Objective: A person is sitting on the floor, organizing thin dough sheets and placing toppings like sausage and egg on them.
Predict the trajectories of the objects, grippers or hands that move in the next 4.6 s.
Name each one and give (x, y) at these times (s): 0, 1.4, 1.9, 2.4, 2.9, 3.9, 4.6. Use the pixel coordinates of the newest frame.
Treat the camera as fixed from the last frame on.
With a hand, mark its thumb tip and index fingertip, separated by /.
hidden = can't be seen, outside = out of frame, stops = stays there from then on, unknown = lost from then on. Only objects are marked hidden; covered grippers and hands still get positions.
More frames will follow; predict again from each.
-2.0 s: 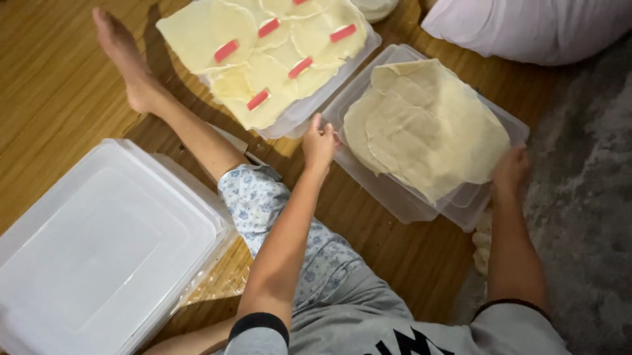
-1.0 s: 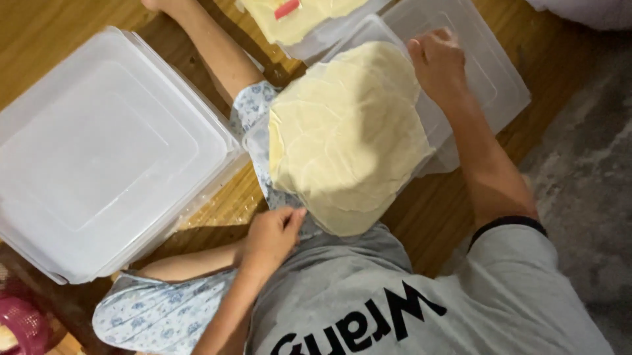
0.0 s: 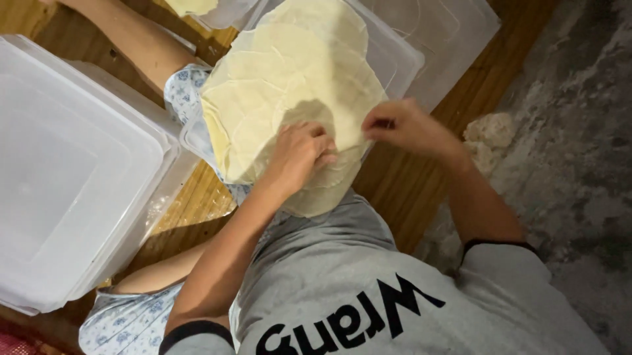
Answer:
thin round dough sheet: (341, 104) (348, 102) (334, 86) (332, 77) (336, 67) outside (109, 281)
left hand: (335, 162)/(331, 153) (334, 137)/(333, 133) (318, 117)/(314, 115) (318, 84)/(320, 83) (319, 15)/outside (174, 53)/(126, 8) (73, 279)/(90, 273)
right hand: (368, 138)/(367, 132) (349, 162)/(353, 138) (345, 118)/(339, 105) (334, 113)/(352, 110) (339, 43)/(338, 44) outside (150, 249)/(145, 237)

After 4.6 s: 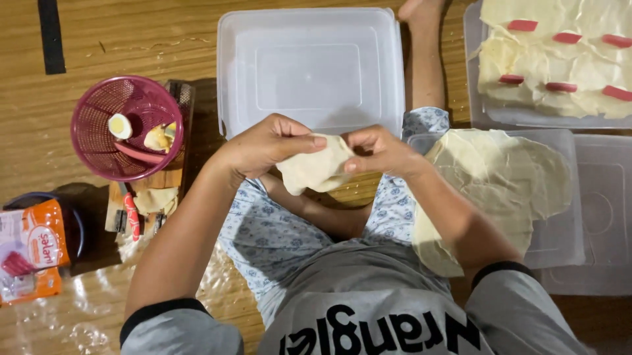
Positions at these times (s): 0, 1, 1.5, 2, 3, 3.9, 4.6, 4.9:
thin round dough sheet: (316, 164) (323, 60) (312, 102) (318, 102) stops
thin round dough sheet: hidden hidden hidden hidden (512, 209) (504, 205) (504, 202) (503, 198)
left hand: (318, 143)/(319, 149) (300, 70)/(302, 58) (287, 128)/(291, 114) (304, 164)/(292, 122) (493, 183)/(512, 173) (461, 215)/(460, 208) (460, 218)/(469, 203) (469, 207)/(470, 197)
right hand: (345, 172)/(345, 163) (364, 65)/(360, 64) (348, 126)/(341, 118) (361, 151)/(357, 125) (532, 218)/(537, 214) (465, 227)/(475, 224) (466, 226)/(477, 225) (480, 218)/(486, 213)

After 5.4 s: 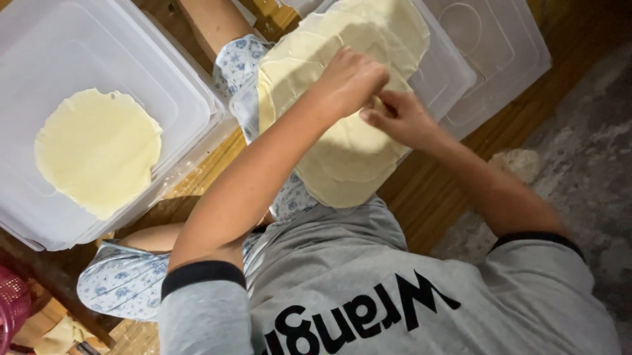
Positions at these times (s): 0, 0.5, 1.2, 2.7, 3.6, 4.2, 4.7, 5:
thin round dough sheet: (385, 91) (414, 91) outside (87, 203) (142, 183) (146, 169) (140, 190) (138, 202)
left hand: (375, 97)/(370, 97) (398, 66)/(387, 54) (480, 75)/outside (111, 190)/(96, 185) (165, 160)/(171, 170) (193, 185)/(177, 166) (214, 168)/(184, 98) (169, 165)/(181, 158)
right hand: (367, 116)/(382, 121) (423, 62)/(422, 66) outside (162, 141)/(139, 136) (181, 128)/(192, 127) (202, 83)/(210, 92) (178, 145)/(199, 150) (221, 127)/(200, 112)

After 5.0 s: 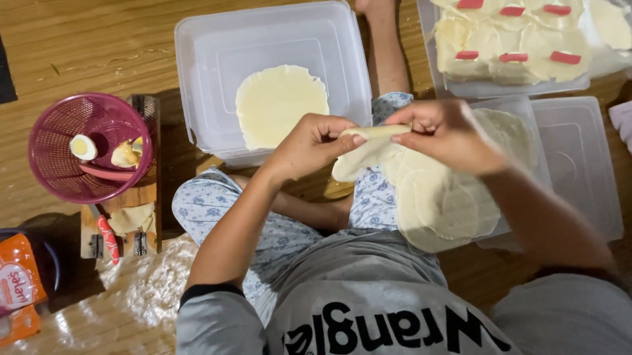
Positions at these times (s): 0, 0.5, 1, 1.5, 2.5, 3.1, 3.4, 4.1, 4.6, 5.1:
thin round dough sheet: (365, 148) (355, 143) (340, 47) (336, 97) (332, 93) stops
thin round dough sheet: hidden hidden hidden hidden hidden (454, 183) (453, 184) (450, 185) (443, 190) (486, 177)
left hand: (358, 142)/(365, 142) (308, 147)/(319, 144) (317, 68)/(323, 53) (324, 134)/(324, 112) (333, 147)/(348, 118) (402, 183)/(403, 176) (402, 184)/(403, 177) (400, 187)/(400, 180) (395, 187)/(401, 179) (390, 193)/(400, 178)
right hand: (397, 137)/(389, 121) (396, 127)/(384, 120) (385, 54)/(381, 51) (377, 113)/(366, 108) (457, 108)/(454, 103) (408, 199)/(424, 188) (406, 199)/(423, 189) (417, 194)/(429, 195) (455, 182)/(445, 175) (511, 157)/(515, 160)

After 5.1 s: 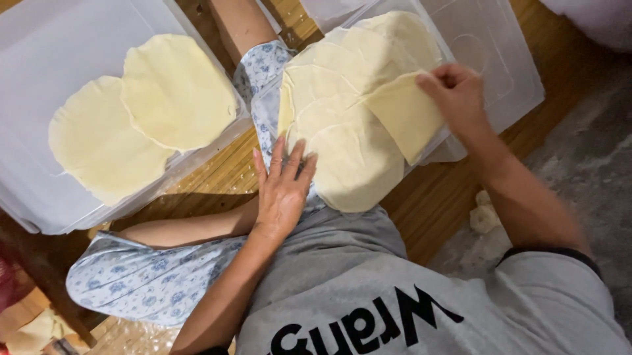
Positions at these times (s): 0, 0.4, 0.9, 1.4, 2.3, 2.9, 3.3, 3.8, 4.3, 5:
thin round dough sheet: (405, 112) (519, 35) (330, 81) (134, 261) outside outside outside outside outside (24, 196)
left hand: (309, 177)/(314, 157) (324, 181)/(328, 158) (251, 75)/(301, 88) (149, 234)/(149, 231) outside outside (52, 232)/(18, 209) outside outside (22, 244)/(3, 205)
right hand: (422, 81)/(427, 81) (532, 8)/(545, 13) (301, 84)/(339, 65) (148, 207)/(121, 174) (47, 184)/(1, 186) outside (65, 188)/(32, 195) (9, 174)/outside (36, 160)/(18, 152) (91, 215)/(96, 212)

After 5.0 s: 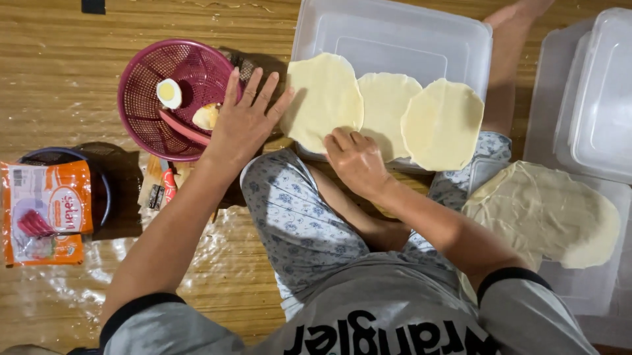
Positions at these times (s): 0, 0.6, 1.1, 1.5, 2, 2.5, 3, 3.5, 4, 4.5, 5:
thin round dough sheet: (322, 102) (368, 96) stops
thin round dough sheet: hidden hidden (524, 245) (524, 245) (524, 245) (529, 253) (535, 262) (530, 270) (520, 268) (606, 305) (541, 196)
left hand: (269, 121)/(291, 92) (337, 148)/(334, 148) (498, 218)/(511, 201) (516, 246)/(519, 202) (515, 255)/(518, 215) (540, 225)/(533, 224) (533, 238)/(529, 239) (519, 255)/(518, 248) (532, 291)/(529, 287) (593, 286)/(584, 290) (591, 148)/(556, 159)
right hand: (330, 142)/(334, 143) (353, 171)/(357, 159) (551, 237)/(552, 233) (538, 225)/(541, 221) (538, 227)/(548, 213) (538, 232)/(537, 233) (545, 238)/(544, 239) (531, 258)/(567, 227) (535, 286)/(534, 282) outside/(627, 309) (537, 116)/(482, 117)

